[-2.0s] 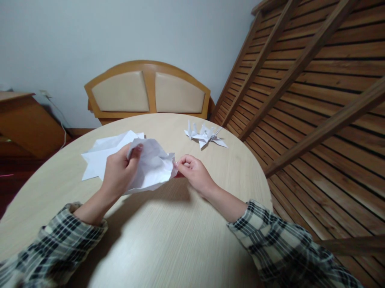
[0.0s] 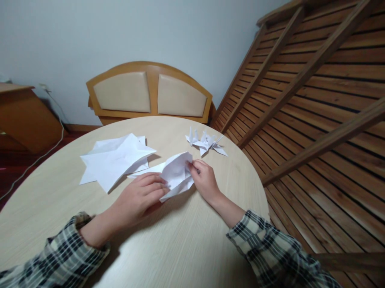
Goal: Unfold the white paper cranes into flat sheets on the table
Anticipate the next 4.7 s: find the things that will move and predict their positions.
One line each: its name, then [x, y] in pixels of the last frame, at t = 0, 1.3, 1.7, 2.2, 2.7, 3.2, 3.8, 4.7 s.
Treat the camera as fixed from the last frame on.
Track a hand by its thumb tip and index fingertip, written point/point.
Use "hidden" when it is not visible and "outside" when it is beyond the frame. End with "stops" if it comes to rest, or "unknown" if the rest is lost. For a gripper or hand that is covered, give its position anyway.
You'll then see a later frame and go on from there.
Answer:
white origami paper: [173, 175] [134, 141] [128, 150] [121, 159] stops
white paper crane: [196, 141] [196, 141] [198, 141] [198, 139] [161, 175] [164, 185] stops
left hand: [165, 200]/[171, 193] [105, 160]/[117, 147] unknown
right hand: [187, 163]/[190, 174] [207, 152]/[205, 151] [205, 150]/[203, 145] [202, 147]/[196, 145] [162, 204]/[158, 196] [177, 174]/[170, 166] [181, 171]/[172, 170] [182, 168]/[179, 170]

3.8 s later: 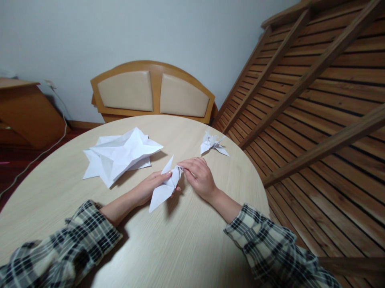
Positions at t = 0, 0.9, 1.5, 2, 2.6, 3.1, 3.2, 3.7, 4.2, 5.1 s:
white paper crane: [167, 183] [165, 182] [171, 180] [171, 179] [167, 167] [167, 172] [167, 171] [172, 165] stops
left hand: [174, 172]/[178, 181] [172, 168]/[174, 179] [173, 175]/[173, 170] [172, 172]/[172, 170] [167, 165]/[169, 168] [166, 164]/[169, 169] [164, 162]/[167, 164] [176, 176]/[171, 169] [169, 172]/[170, 172] [169, 168]/[172, 169]
right hand: [184, 169]/[175, 167] [184, 165]/[182, 167] [184, 164]/[182, 165] [178, 172]/[175, 170] [177, 173]/[174, 166] [175, 176]/[176, 170] [176, 174]/[178, 170] [175, 177]/[176, 173] [175, 177]/[177, 157] [176, 173]/[175, 169]

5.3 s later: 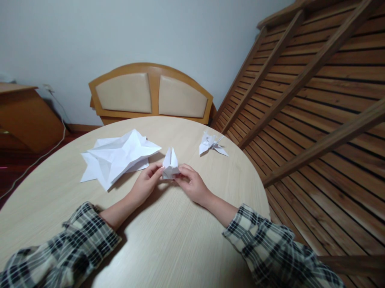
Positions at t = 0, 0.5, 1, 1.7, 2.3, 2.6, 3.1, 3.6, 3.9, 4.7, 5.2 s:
white paper crane: [170, 165] [168, 176] [167, 172] [170, 177] [161, 169] [161, 172] [170, 172] [170, 168] [170, 171] [171, 172] [167, 179]
left hand: [165, 168]/[168, 169] [165, 169]/[166, 170] [164, 169]/[168, 168] [169, 176]/[173, 175] [157, 162]/[159, 163] [155, 162]/[155, 163] [166, 170]/[161, 172] [167, 171]/[165, 172] [170, 173]/[168, 174] [164, 171]/[168, 170] [161, 173]/[170, 171]
right hand: [173, 176]/[169, 177] [172, 178]/[173, 162] [170, 184]/[172, 158] [180, 172]/[178, 164] [178, 174]/[178, 177] [167, 186]/[170, 183] [174, 173]/[178, 171] [175, 171]/[178, 171] [175, 171]/[178, 171] [178, 171]/[171, 166] [176, 181]/[173, 172]

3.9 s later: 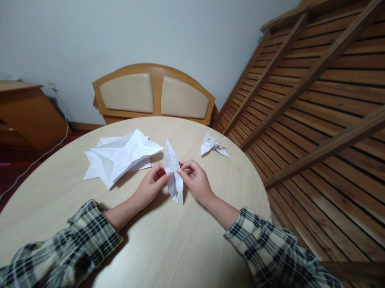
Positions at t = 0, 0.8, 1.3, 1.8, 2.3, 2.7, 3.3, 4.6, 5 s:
white paper crane: [173, 171] [173, 172] [169, 178] [169, 177] [168, 175] [171, 172] [176, 170] [162, 180] [173, 168]
left hand: [172, 173]/[170, 174] [167, 171]/[170, 170] [164, 173]/[173, 171] [165, 171]/[171, 170] [166, 171]/[163, 169] [162, 169]/[165, 167] [169, 175]/[169, 177] [148, 155]/[146, 153] [156, 163]/[149, 160]
right hand: [177, 171]/[181, 171] [180, 171]/[174, 166] [178, 181]/[175, 172] [174, 182]/[177, 182] [179, 181]/[171, 180] [182, 175]/[175, 174] [184, 168]/[185, 167] [166, 190]/[171, 182] [180, 171]/[179, 173]

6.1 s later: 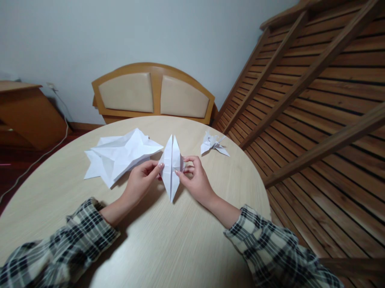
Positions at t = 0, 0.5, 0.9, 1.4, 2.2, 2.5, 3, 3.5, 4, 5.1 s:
white paper crane: [172, 167] [170, 170] [169, 168] [169, 170] [163, 167] [167, 158] [167, 165] [155, 175] [152, 168] [160, 168]
left hand: [164, 165]/[165, 170] [163, 165]/[162, 171] [162, 163]/[161, 170] [162, 166]/[161, 165] [156, 163]/[153, 168] [162, 164]/[157, 166] [159, 162]/[158, 168] [152, 163]/[152, 166] unknown
right hand: [177, 172]/[182, 161] [176, 175]/[177, 169] [178, 170]/[183, 164] [176, 173]/[175, 166] [180, 168]/[176, 170] [184, 166]/[180, 163] [189, 169]/[182, 153] [179, 181]/[171, 175] [184, 174]/[176, 176] [190, 173]/[179, 161]

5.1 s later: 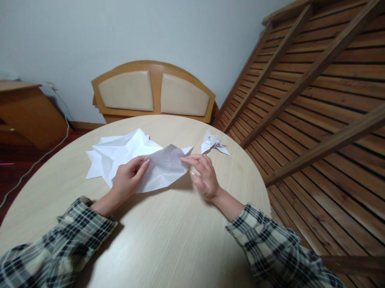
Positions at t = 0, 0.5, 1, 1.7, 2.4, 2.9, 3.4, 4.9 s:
white paper crane: [161, 168] [160, 163] [171, 169] [172, 161] [171, 192] [139, 172] [117, 159] [111, 163]
white paper crane: [209, 143] [209, 143] [209, 143] [209, 143] [209, 143] [209, 143] [209, 143] [167, 175]
left hand: [150, 162]/[151, 166] [141, 158]/[143, 160] [145, 162]/[148, 166] [146, 160]/[145, 167] [146, 156]/[150, 163] unknown
right hand: [191, 173]/[179, 161] [187, 167]/[187, 166] [190, 168]/[187, 166] [201, 155]/[200, 165] [192, 164]/[188, 167] [207, 151]/[203, 160] [220, 148]/[214, 152] [180, 168]/[180, 166]

